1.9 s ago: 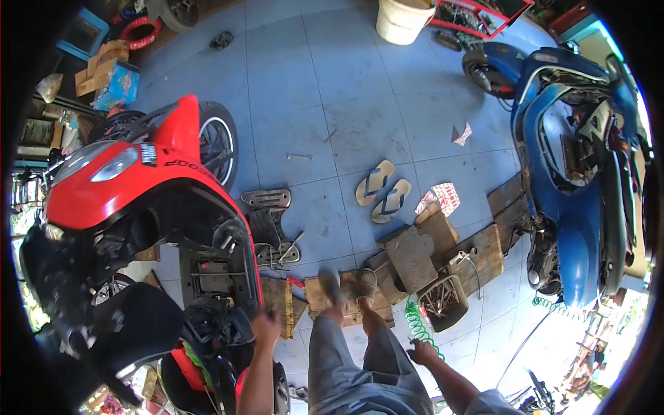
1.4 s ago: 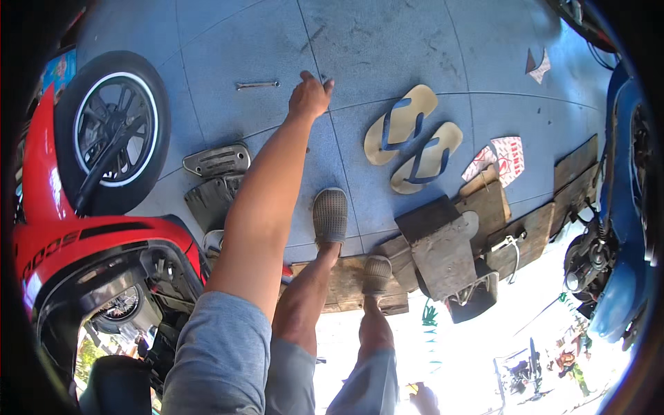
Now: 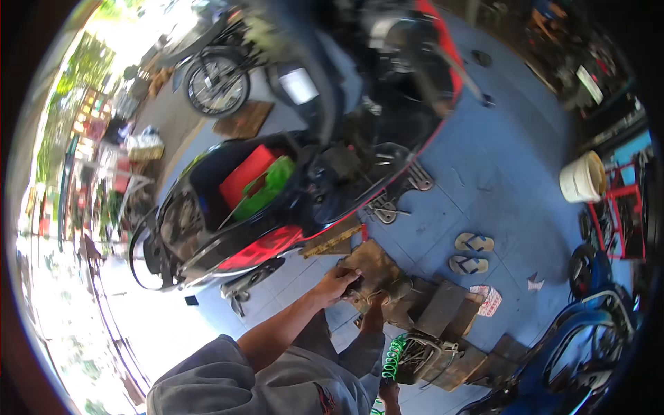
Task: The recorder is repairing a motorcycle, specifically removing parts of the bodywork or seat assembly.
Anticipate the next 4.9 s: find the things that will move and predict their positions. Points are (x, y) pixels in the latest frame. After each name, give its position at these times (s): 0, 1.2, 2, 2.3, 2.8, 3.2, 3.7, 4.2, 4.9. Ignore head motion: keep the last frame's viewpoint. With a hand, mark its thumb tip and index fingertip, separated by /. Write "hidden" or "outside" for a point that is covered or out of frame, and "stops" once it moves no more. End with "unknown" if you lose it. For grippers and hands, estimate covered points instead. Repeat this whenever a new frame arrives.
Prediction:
long thin yellow-handled screwdriver: hidden (252, 225) (253, 223) (254, 222) (255, 220) (300, 263) (289, 299) (245, 293) (304, 278)
left hand: (360, 270)/(360, 281) (160, 188)/(163, 188) (200, 206)/(202, 209) (190, 201)/(192, 205) (140, 221)/(141, 219) (177, 284)/(169, 273) (187, 286)/(172, 271) (198, 296)/(188, 296) (278, 252)/(277, 246)
right hand: (379, 383)/(382, 383) (252, 225)/(258, 222) (342, 257)/(350, 250) (289, 238)/(297, 235) (251, 221)/(263, 221) (292, 253)/(306, 256) (285, 300)/(293, 299) (247, 294)/(236, 284) (286, 256)/(292, 252)

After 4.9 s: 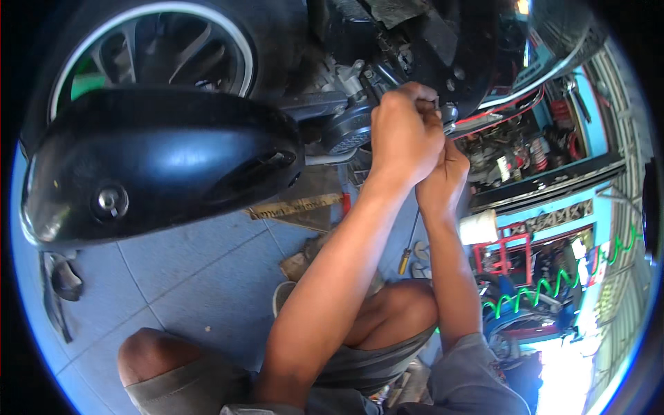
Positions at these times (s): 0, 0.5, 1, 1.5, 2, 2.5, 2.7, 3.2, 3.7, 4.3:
long thin yellow-handled screwdriver: (419, 210) (423, 203) (427, 197) (430, 191) (435, 188) (440, 185) (436, 188) hidden hidden hidden
left hand: (427, 112)/(427, 98) (445, 99)/(445, 88) (446, 96)/(447, 85) (447, 86)/(440, 83) (448, 88)/(438, 86) (423, 82)/(416, 81) (389, 74)/(407, 75) unknown
right hand: (431, 132)/(420, 136) (444, 114)/(432, 119) (432, 115)/(431, 112) (444, 132)/(433, 146) unknown

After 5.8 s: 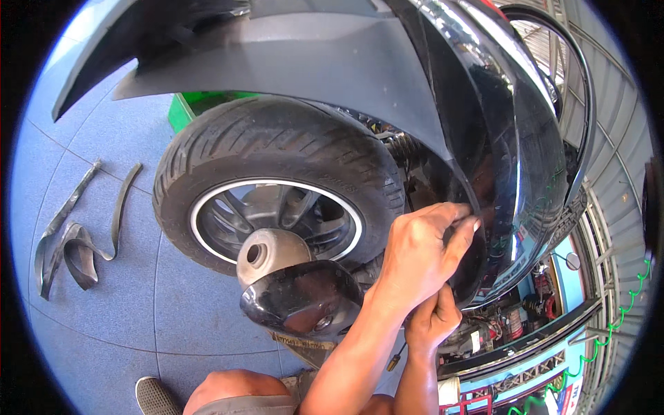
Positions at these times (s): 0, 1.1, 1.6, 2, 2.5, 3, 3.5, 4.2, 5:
long thin yellow-handled screwdriver: (407, 337) (460, 318) (426, 344) (427, 349) (435, 369) (362, 397) (332, 388) (331, 403) (331, 403)
red-handled screwdriver: (339, 347) (339, 347) (339, 347) (339, 347) (339, 347) (339, 347) (339, 347) (340, 347) (418, 374)
silver folding passenger footpeg: (448, 313) (448, 313) (448, 313) (442, 324) (421, 342) stops
left hand: (473, 224)/(466, 213) (419, 236)/(417, 250) (417, 262)/(425, 273) (429, 299)/(424, 310) (410, 319)/(404, 313) (410, 315)/(406, 316) (410, 315)/(410, 307) (407, 314)/(402, 311) (410, 318)/(413, 312)
right hand: (432, 282)/(428, 281) (455, 307)/(456, 301) (432, 308)/(450, 311) (425, 322)/(438, 321) (408, 356)/(413, 356) (355, 374)/(345, 376) (313, 372)/(313, 374) (334, 353)/(342, 353) (405, 395)/(421, 382)

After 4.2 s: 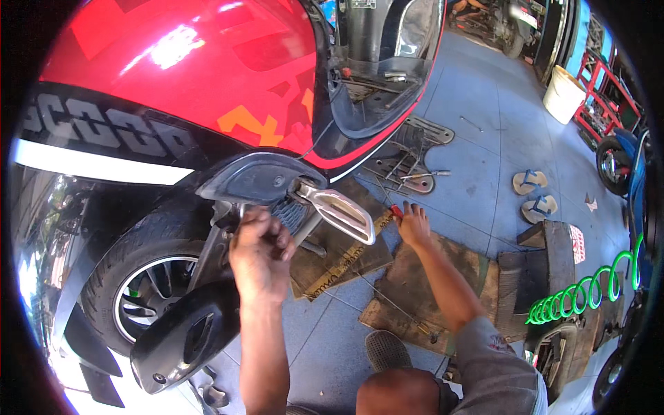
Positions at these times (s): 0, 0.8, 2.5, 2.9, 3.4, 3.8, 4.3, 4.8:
red-handled screwdriver: (394, 210) (402, 255) (397, 242) (385, 254) (394, 246) (403, 250) (396, 246) (400, 242)
left hand: (261, 213)/(264, 208) (297, 186)/(289, 174) (326, 215)/(331, 240) (407, 228)/(425, 253) (284, 210)/(261, 212) (261, 193)/(248, 186) (298, 209)/(273, 204) (305, 206)/(277, 186)
right hand: (398, 221)/(406, 209) (431, 293)/(436, 253) (432, 280)/(428, 261) (426, 297)/(441, 252) (448, 281)/(481, 243) (430, 300)/(478, 251) (446, 291)/(483, 243) (464, 288)/(484, 250)

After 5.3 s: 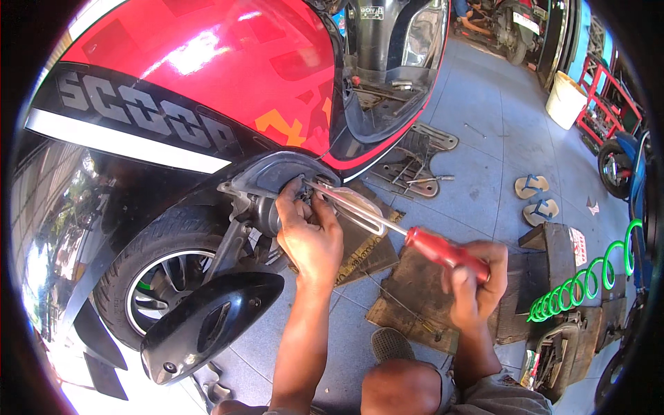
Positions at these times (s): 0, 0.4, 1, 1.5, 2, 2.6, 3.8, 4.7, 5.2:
red-handled screwdriver: (405, 233) (401, 233) (412, 243) (456, 260) (412, 258) (418, 261) (390, 303) (420, 254) (433, 229)
dark gray plastic footrest cover: (280, 173) (280, 173) (280, 173) (280, 173) (288, 173) (331, 195) (237, 315) (307, 315) (367, 257)
left hand: (316, 197)/(297, 182) (323, 194)/(301, 183) (326, 196)/(305, 201) (238, 201)/(248, 198) (250, 165)/(245, 190) (349, 196)/(326, 197) (222, 279)/(233, 298) (323, 263)/(331, 270) (343, 251)/(349, 259)
right hand: (454, 265)/(469, 248) (464, 270)/(472, 248) (491, 277)/(502, 252) (525, 250)/(533, 242) (451, 252)/(454, 252) (444, 264)/(443, 264) (416, 306)/(421, 294) (442, 267)/(442, 254) (444, 244)/(447, 231)

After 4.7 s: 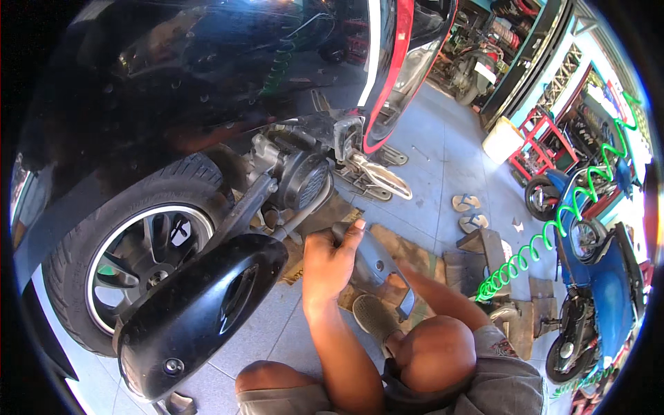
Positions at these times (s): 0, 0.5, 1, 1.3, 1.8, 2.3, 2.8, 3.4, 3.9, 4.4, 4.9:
long thin yellow-handled screwdriver: (407, 269) (407, 269) (407, 269) (407, 269) (407, 269) (404, 198) (472, 101) (403, 124) (402, 119) (401, 117) (381, 108)
red-handled screwdriver: (392, 241) (400, 222) (391, 221) (393, 213) (406, 208) (403, 213) stops
dark gray plastic footrest cover: (371, 261) (348, 242) (354, 224) (359, 213) (367, 190) stops
left hand: (359, 224)/(355, 236) (317, 238)/(322, 247) (289, 249)/(296, 259) (302, 251)/(303, 259) (368, 183)/(365, 187) (370, 179)/(369, 183) (399, 117)/(386, 116) (380, 106)/(360, 100) (378, 107)/(358, 97) (381, 102)/(356, 95) (383, 103)/(360, 96)
right hand: (399, 259)/(397, 249) (395, 242)/(398, 232) (379, 253)/(381, 243) (381, 251)/(383, 244) (385, 254)/(387, 242) (375, 246)/(378, 237) (416, 171)/(414, 156) (388, 122)/(383, 104) (382, 121)/(379, 102) (380, 121)/(376, 105) (376, 97)/(364, 93)

